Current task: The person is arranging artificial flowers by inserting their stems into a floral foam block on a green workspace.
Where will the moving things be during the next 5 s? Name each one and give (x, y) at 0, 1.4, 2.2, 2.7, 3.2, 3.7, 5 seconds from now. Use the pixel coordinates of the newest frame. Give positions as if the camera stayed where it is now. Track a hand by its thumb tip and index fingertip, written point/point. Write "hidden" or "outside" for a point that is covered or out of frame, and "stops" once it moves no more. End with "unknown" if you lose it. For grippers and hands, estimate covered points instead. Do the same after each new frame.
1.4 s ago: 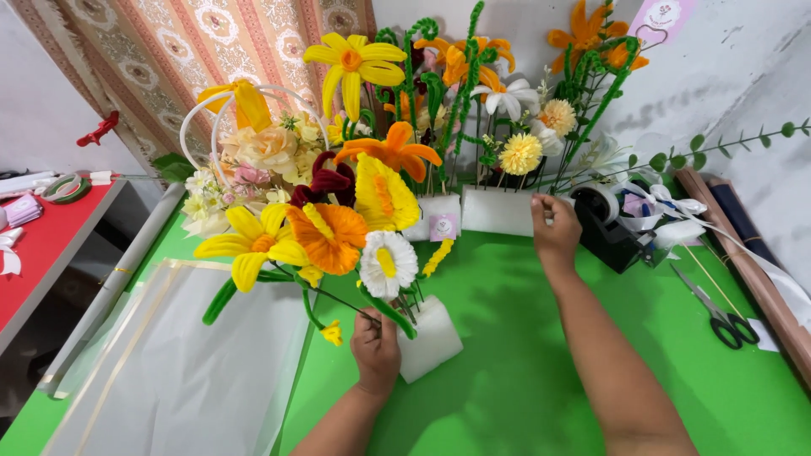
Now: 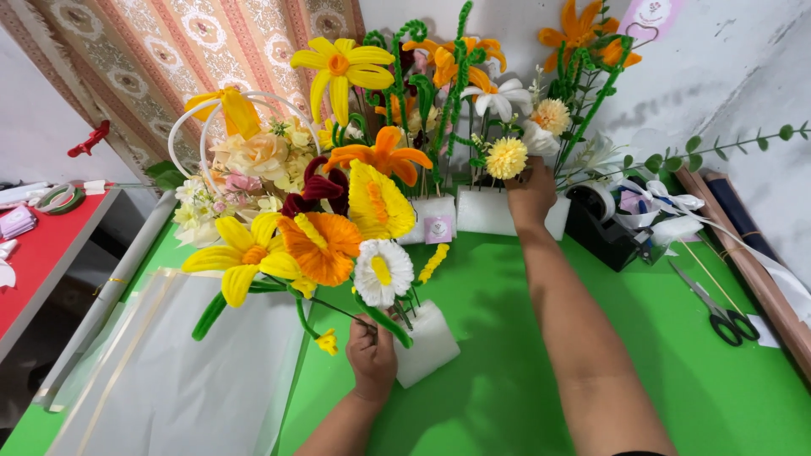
white calla lily with orange center: (541, 142) (544, 141) (543, 200) (485, 303) (497, 318) (496, 319) (422, 342)
foam block with yellow, orange and white flower arrangement: (346, 256) (346, 255) (349, 255) (350, 257) (351, 258) (350, 257) (364, 249)
right hand: (505, 172)/(521, 163) (518, 178)/(517, 179) (523, 235)/(525, 230) (551, 315)/(535, 301) (517, 344)/(505, 306) (517, 344)/(504, 321) (437, 397)/(436, 353)

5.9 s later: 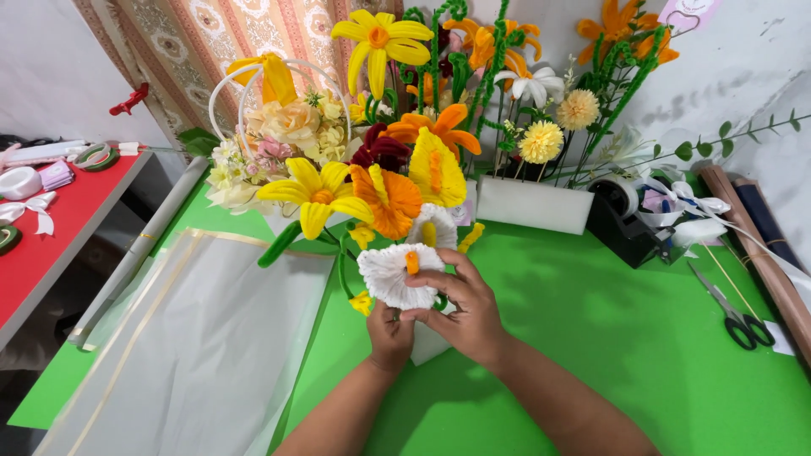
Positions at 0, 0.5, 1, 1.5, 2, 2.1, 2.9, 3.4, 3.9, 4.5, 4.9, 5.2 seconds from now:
white calla lily with orange center: (400, 275) (386, 285) (384, 280) (378, 284) (378, 281) (377, 281) (370, 271) (369, 272) (375, 274) (378, 276) (365, 266) (364, 264)
right hand: (407, 311)/(415, 280) (398, 319)/(401, 288) (403, 306)/(398, 288) (406, 311)/(393, 294) (402, 310)/(403, 287) (410, 302)/(410, 282) (480, 264)/(493, 259) (455, 261)/(467, 222) (475, 235)/(490, 205) (479, 235)/(496, 215) (502, 233)/(537, 200) (504, 252)/(492, 268)

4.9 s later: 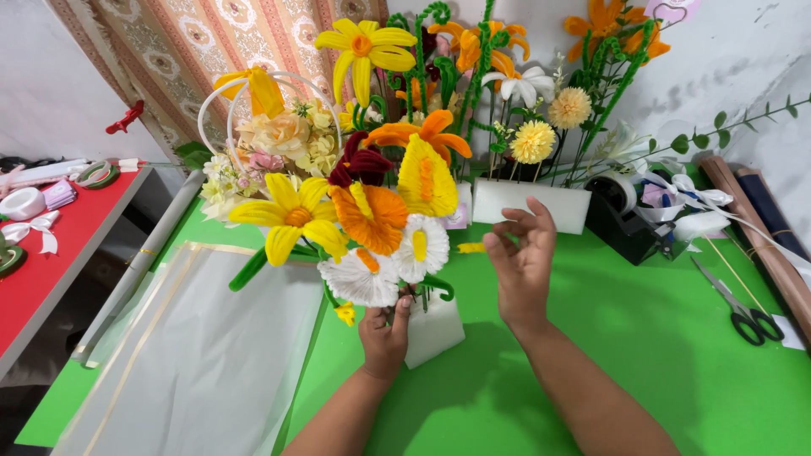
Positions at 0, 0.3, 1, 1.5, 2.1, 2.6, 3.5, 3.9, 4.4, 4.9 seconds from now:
white calla lily with orange center: (360, 275) (358, 273) (369, 268) (398, 276) (438, 300) (443, 298) (432, 309) stops
foam block with yellow, orange and white flower arrangement: (381, 233) (377, 230) (395, 225) (426, 238) (463, 260) (470, 257) (457, 268) stops
left hand: (406, 302)/(399, 295) (405, 295)/(398, 305) (402, 296)/(401, 295) (413, 316)/(429, 299) (393, 299)/(392, 276) (386, 299)/(406, 291) (383, 293)/(378, 282) (388, 299)/(382, 286) (382, 301)/(376, 292) (390, 306)/(377, 277)
right hand: (492, 238)/(527, 203) (497, 256)/(487, 272) (421, 312)/(433, 274) (439, 326)/(455, 292) (481, 354)/(500, 319) (483, 354)/(500, 321) (476, 364)/(496, 343) (478, 363)/(490, 334) stops

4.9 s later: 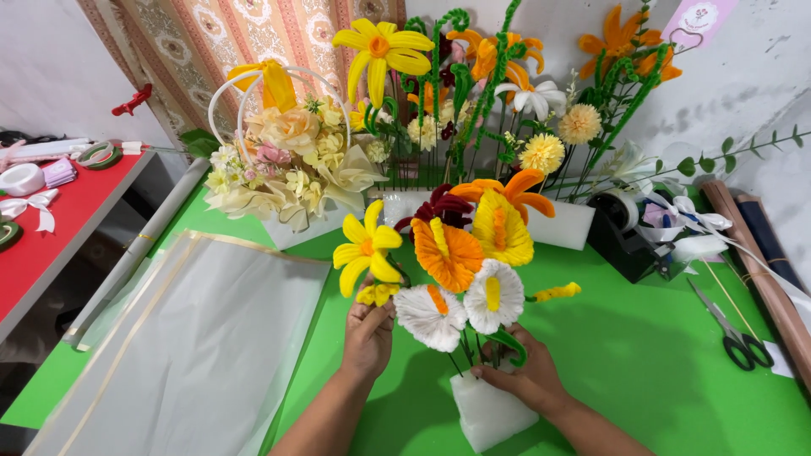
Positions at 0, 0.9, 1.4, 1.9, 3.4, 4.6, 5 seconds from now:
white calla lily with orange center: (431, 315) (426, 322) (423, 324) (423, 333) (514, 401) (576, 366) (699, 390)
foam block with yellow, orange and white flower arrangement: (459, 274) (452, 278) (451, 283) (455, 298) (528, 368) (600, 339) (748, 369)
left hand: (389, 305)/(377, 275) (386, 288)/(379, 270) (388, 278)/(385, 269) (408, 283)/(409, 261) (478, 444)/(473, 383) (433, 349)/(426, 311) (438, 351)/(430, 312)
right hand: (475, 369)/(490, 340) (476, 372)/(502, 327) (473, 375)/(488, 327) (473, 379)/(481, 346) (591, 449)/(603, 421) (632, 440)/(668, 411) outside

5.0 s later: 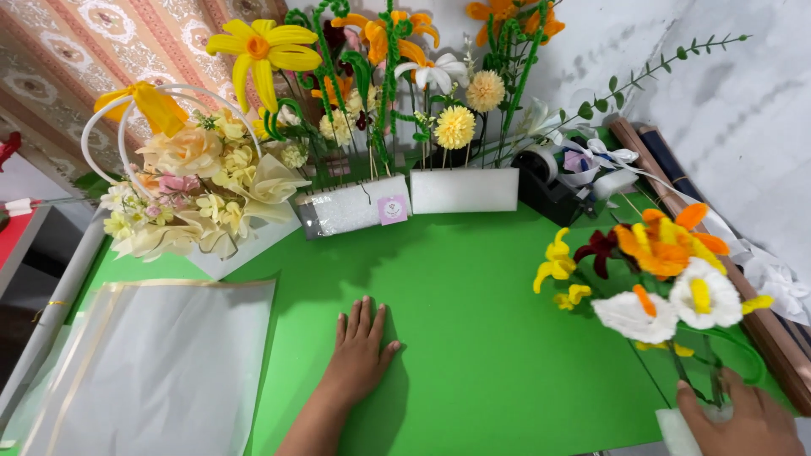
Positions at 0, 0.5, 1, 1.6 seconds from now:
white calla lily with orange center: (635, 314) (644, 283) (633, 269) (633, 269)
foam block with yellow, orange and white flower arrangement: (669, 285) (677, 264) (664, 251) (664, 251)
right hand: (685, 390)/(728, 372) (672, 348)/(708, 344) (663, 326)/(711, 338) (646, 355)/(652, 335)

